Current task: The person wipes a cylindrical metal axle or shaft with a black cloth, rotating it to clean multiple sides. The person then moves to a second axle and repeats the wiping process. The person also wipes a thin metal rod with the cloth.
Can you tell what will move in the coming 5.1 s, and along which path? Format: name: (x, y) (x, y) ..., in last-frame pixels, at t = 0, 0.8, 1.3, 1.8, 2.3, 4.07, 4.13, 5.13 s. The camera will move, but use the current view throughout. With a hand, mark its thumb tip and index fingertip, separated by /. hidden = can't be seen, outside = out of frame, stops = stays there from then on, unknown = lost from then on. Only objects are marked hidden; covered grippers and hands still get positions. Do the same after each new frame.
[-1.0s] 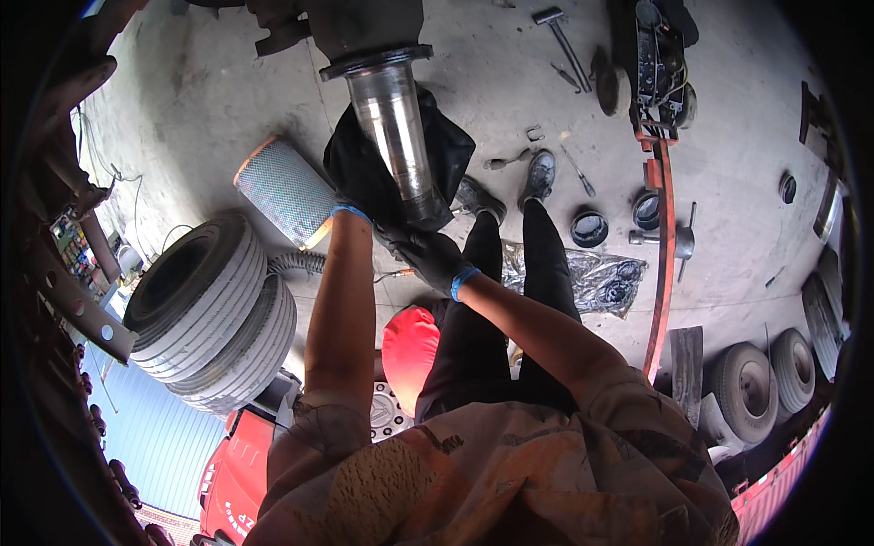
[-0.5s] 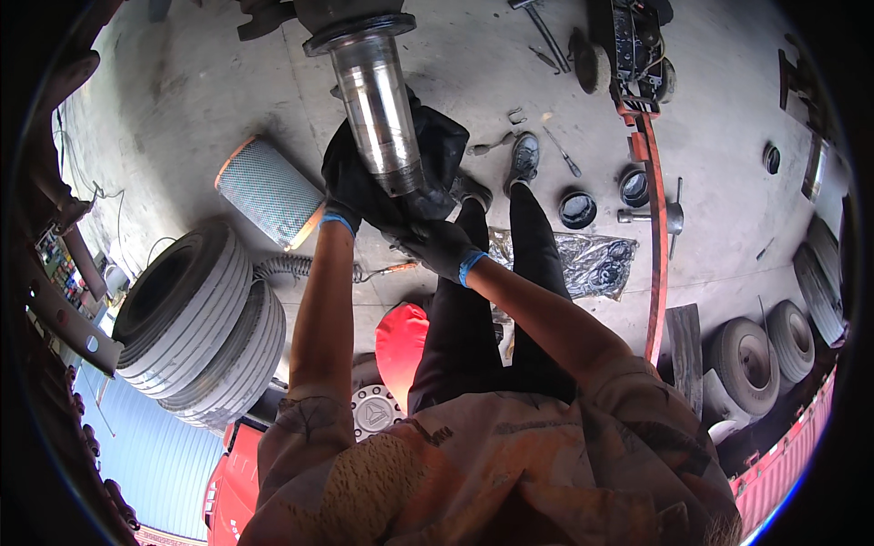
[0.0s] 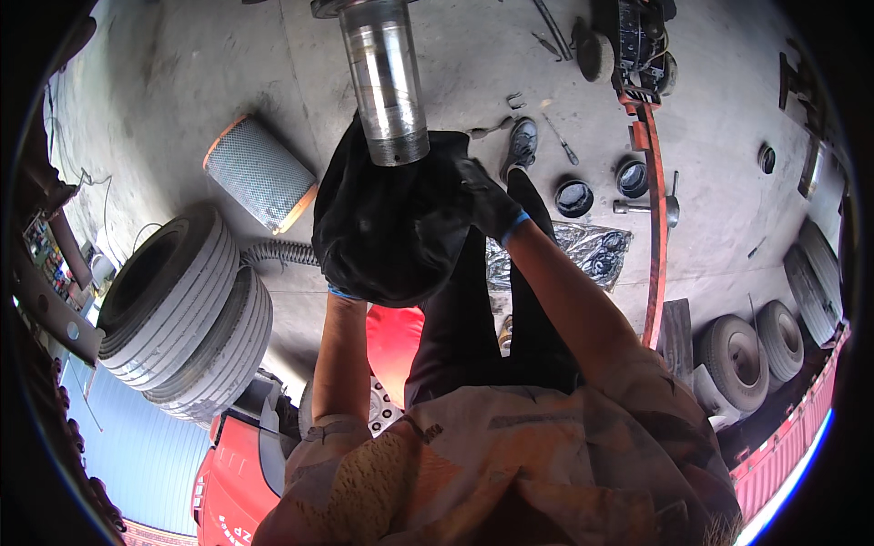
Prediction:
black cloth: (389, 218) (386, 183) (377, 178) (336, 196) (344, 149) (394, 122) (388, 128) (431, 201)
left hand: (361, 228)/(358, 200) (390, 173)/(361, 144) (374, 171)/(344, 143) (342, 215)/(306, 192) (383, 121)/(355, 102) (390, 82)/(366, 63) (376, 90)/(358, 72) (453, 215)/(422, 165)
right hand: (461, 175)/(449, 168) (413, 88)/(403, 79) (418, 148)/(416, 127) (446, 171)/(431, 162) (426, 189)/(410, 187) (449, 168)/(444, 165) (448, 171)/(442, 167) (494, 205)/(486, 178)

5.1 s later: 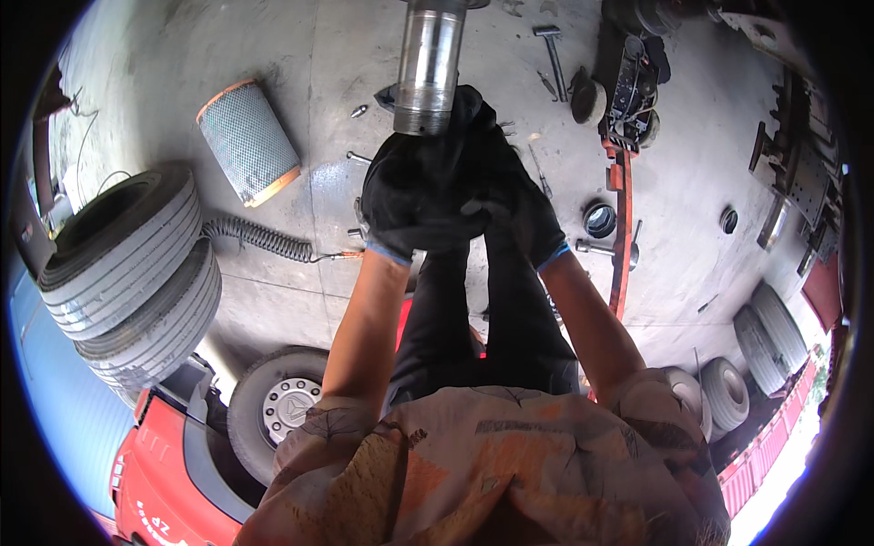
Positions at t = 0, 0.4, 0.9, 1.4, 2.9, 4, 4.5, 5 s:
black cloth: (437, 177) (365, 254) (331, 312) (331, 285) (271, 310) (279, 254) (296, 243) (298, 228)
left hand: (458, 191)/(440, 140) (379, 290)/(327, 260) (328, 349)/(290, 342) (341, 330)/(305, 318) (253, 378)/(228, 363) (284, 283)/(274, 273) (291, 253)/(276, 253) (357, 245)/(361, 239)
right hand: (493, 192)/(488, 169) (443, 251)/(433, 236) (422, 218)/(418, 231) (346, 259)/(331, 235) (268, 215)/(247, 205) (256, 200)/(256, 192) (341, 227)/(331, 222) (288, 220)/(270, 217)

